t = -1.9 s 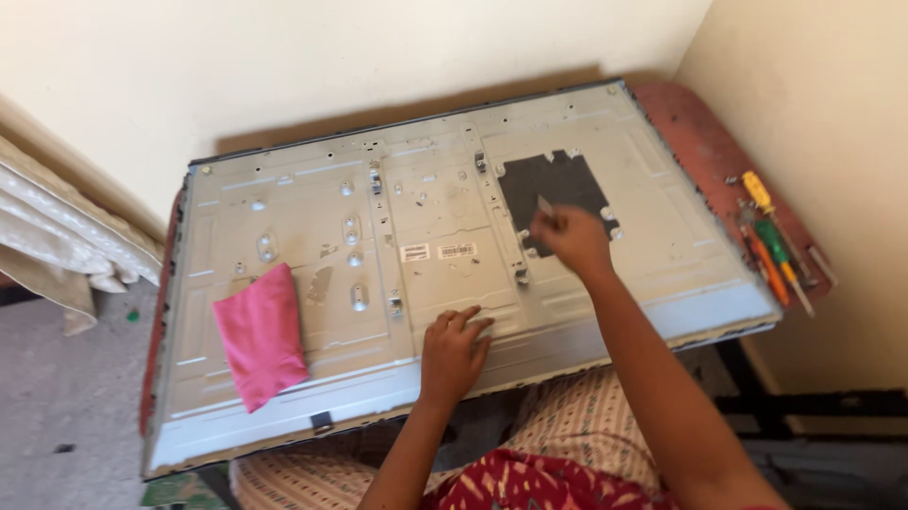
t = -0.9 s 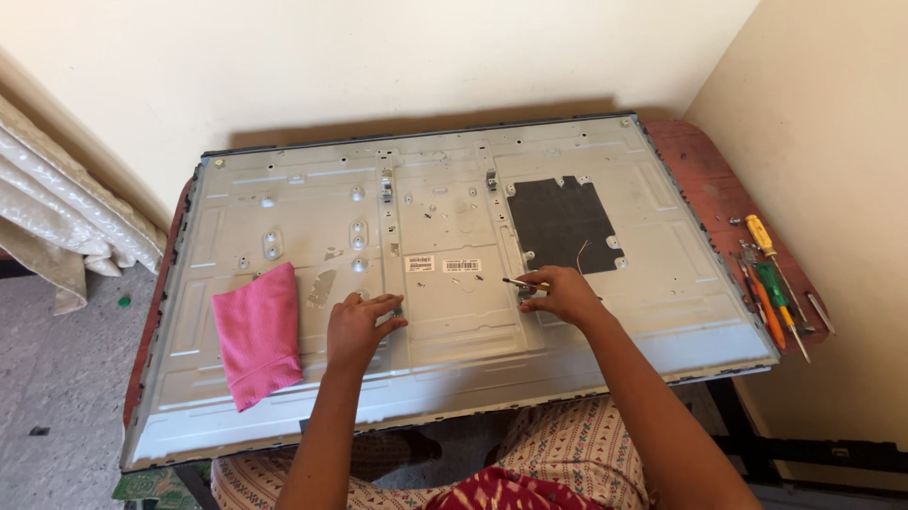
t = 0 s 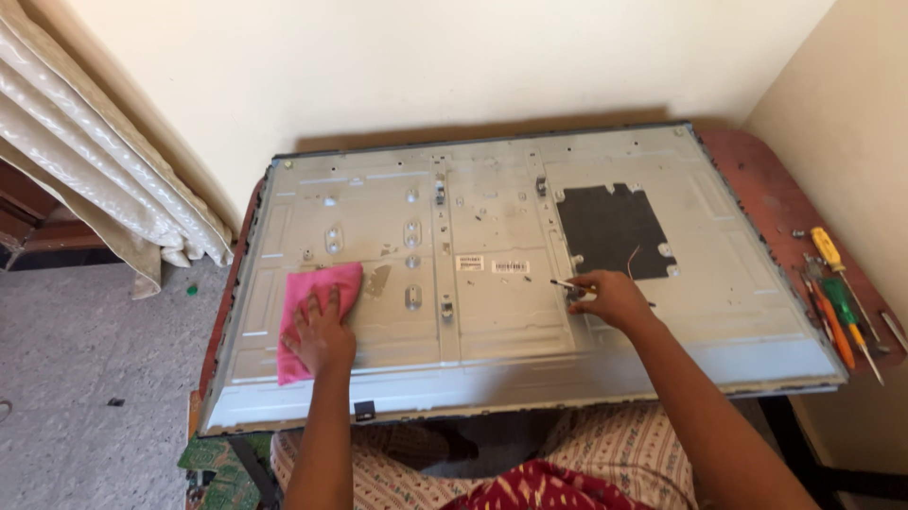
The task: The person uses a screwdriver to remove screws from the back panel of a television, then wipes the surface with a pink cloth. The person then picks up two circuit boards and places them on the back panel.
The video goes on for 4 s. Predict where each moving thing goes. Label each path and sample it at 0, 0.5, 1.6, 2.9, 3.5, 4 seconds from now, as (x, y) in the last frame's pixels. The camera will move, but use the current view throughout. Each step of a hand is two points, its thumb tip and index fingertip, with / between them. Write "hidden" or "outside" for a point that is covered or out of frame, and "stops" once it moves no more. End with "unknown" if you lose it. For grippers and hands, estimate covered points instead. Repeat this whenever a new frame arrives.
pink cloth: (318, 312) (417, 369) (508, 334) (477, 197) (494, 304) (532, 335)
thin yellow screwdriver: (579, 288) (578, 289) (384, 317) (397, 307) (385, 313) (375, 315)
left hand: (348, 315)/(333, 280) (432, 393)/(440, 347) (392, 324)/(396, 342) (401, 308)/(398, 324) (392, 314)/(385, 333) (385, 315)/(378, 337)
right hand: (570, 313)/(571, 282) (572, 315)/(571, 282) (475, 356)/(492, 316) (448, 210)/(453, 182) (484, 343)/(468, 307) (530, 403)/(514, 335)

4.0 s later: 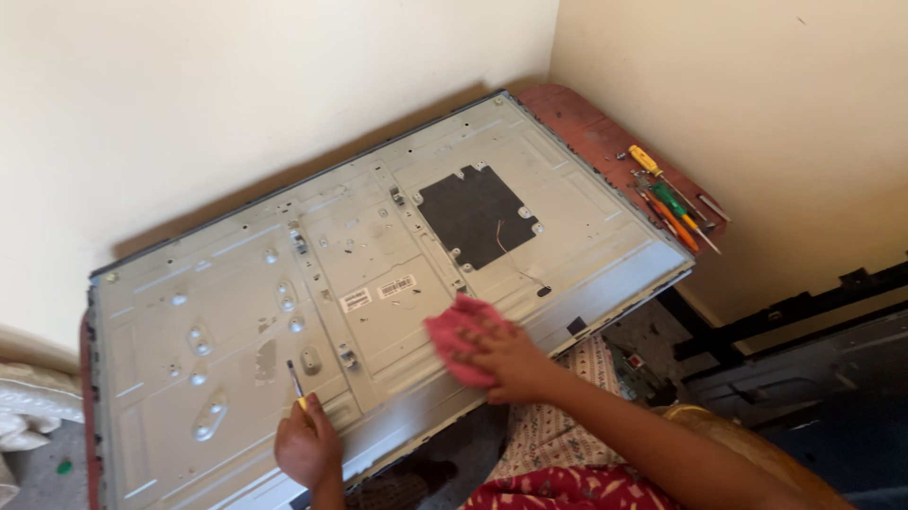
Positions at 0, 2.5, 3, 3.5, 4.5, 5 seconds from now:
pink cloth: (465, 337) (602, 185) (583, 268) (612, 241) (390, 248) (399, 305)
thin yellow screwdriver: (301, 395) hidden (312, 383) (317, 376) (338, 358) (327, 367)
right hand: (492, 399)/(449, 345) (576, 188)/(589, 161) (566, 282)/(564, 248) (582, 268)/(589, 223) (369, 270)/(352, 244) (400, 328)/(378, 311)

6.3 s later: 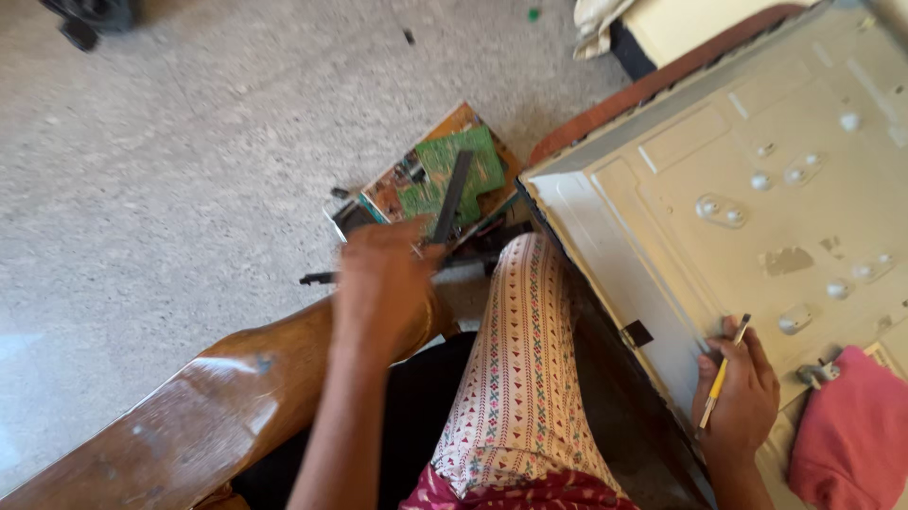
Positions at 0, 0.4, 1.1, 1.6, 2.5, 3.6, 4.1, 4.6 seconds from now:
pink cloth: (854, 439) (854, 439) (854, 439) (866, 453) (899, 460) hidden hidden hidden
thin yellow screwdriver: (724, 373) (695, 377) outside outside (879, 450) stops
left hand: (452, 249)/(436, 222) (409, 264)/(398, 247) (751, 291)/(776, 257) (785, 389)/(816, 370) (776, 382)/(824, 372) unknown
right hand: (705, 352)/(712, 343) (694, 354)/(701, 334) outside outside outside outside outside outside

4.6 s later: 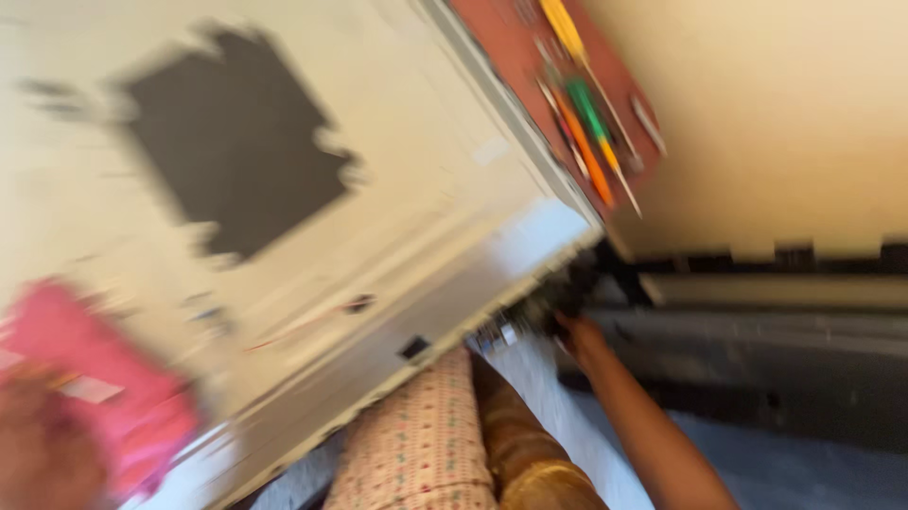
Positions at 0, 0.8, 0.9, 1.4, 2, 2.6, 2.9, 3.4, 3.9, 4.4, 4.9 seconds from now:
pink cloth: hidden (5, 494) outside outside stops
green circuit board with black bracket: (546, 305) (654, 370) (681, 390) (810, 494) hidden hidden hidden hidden (39, 227) (74, 261) (91, 264)
brown power circuit board: hidden hidden hidden (603, 475) outside (377, 359) (216, 257) outside outside outside outside
right hand: (545, 296)/(551, 302) (701, 309)/(723, 293) (763, 373)/(791, 355) outside outside (841, 402)/(809, 381) (867, 285)/(829, 277) unknown

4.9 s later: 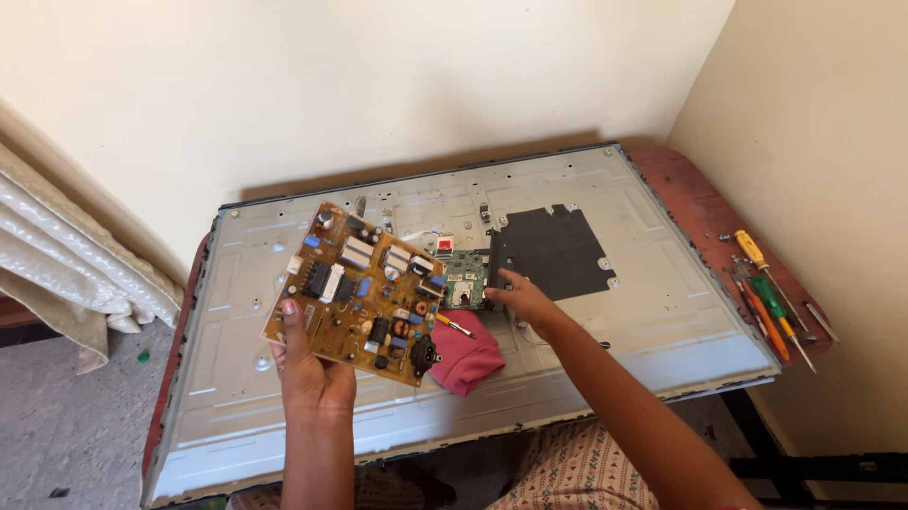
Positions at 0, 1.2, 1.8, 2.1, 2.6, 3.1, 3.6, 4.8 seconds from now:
green circuit board with black bracket: (465, 278) (454, 278) (454, 278) (454, 278) (447, 275) (393, 282) (249, 308) (309, 290)
brown power circuit board: (359, 292) (522, 235) (585, 224) (553, 232) (564, 188) (602, 170) (559, 204) (551, 260)
left hand: (290, 308)/(286, 300) (425, 318)/(424, 300) (495, 322)/(486, 310) (489, 303)/(490, 306) (501, 275)/(465, 286) (376, 281)/(374, 268) (160, 320)/(158, 308) (217, 332)/(220, 330)
right hand: (482, 287)/(494, 264) (580, 268)/(582, 237) (636, 240)/(627, 210) (623, 243)/(604, 227) (632, 212)/(629, 182) (676, 207)/(678, 178) (622, 199)/(599, 200) (609, 267)/(591, 263)

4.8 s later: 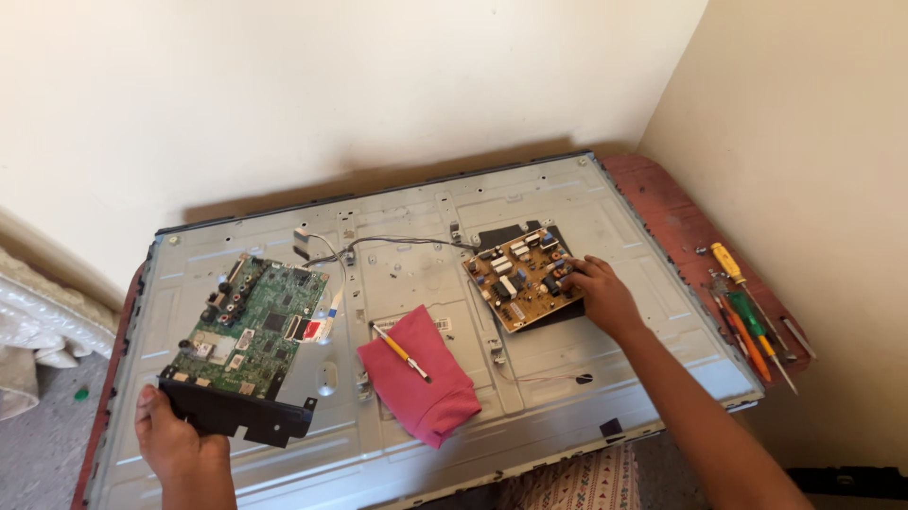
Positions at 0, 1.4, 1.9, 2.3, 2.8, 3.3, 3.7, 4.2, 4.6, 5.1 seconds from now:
green circuit board with black bracket: (251, 340) (264, 352) (273, 354) (286, 353) (298, 353) (297, 353) (315, 353) (327, 359) stops
brown power circuit board: (525, 278) (529, 274) (532, 266) (531, 266) (533, 274) (534, 274) (531, 272) (540, 262) (534, 265) (532, 262)
left hand: (145, 390)/(149, 386) (178, 407)/(188, 394) (192, 411)/(193, 404) (205, 415)/(202, 410) (213, 416)/(218, 409) (215, 415)/(221, 407) (238, 406)/(239, 397) (255, 409)/(255, 405) (253, 412)/(253, 408) (248, 411)/(250, 408)
right hand: (586, 289)/(568, 285) (505, 300)/(516, 281) (543, 303)/(535, 282) (559, 296)/(542, 277) (561, 307)/(544, 288) (559, 307)/(545, 287) (555, 305)/(541, 286) (561, 295)/(549, 276) stops

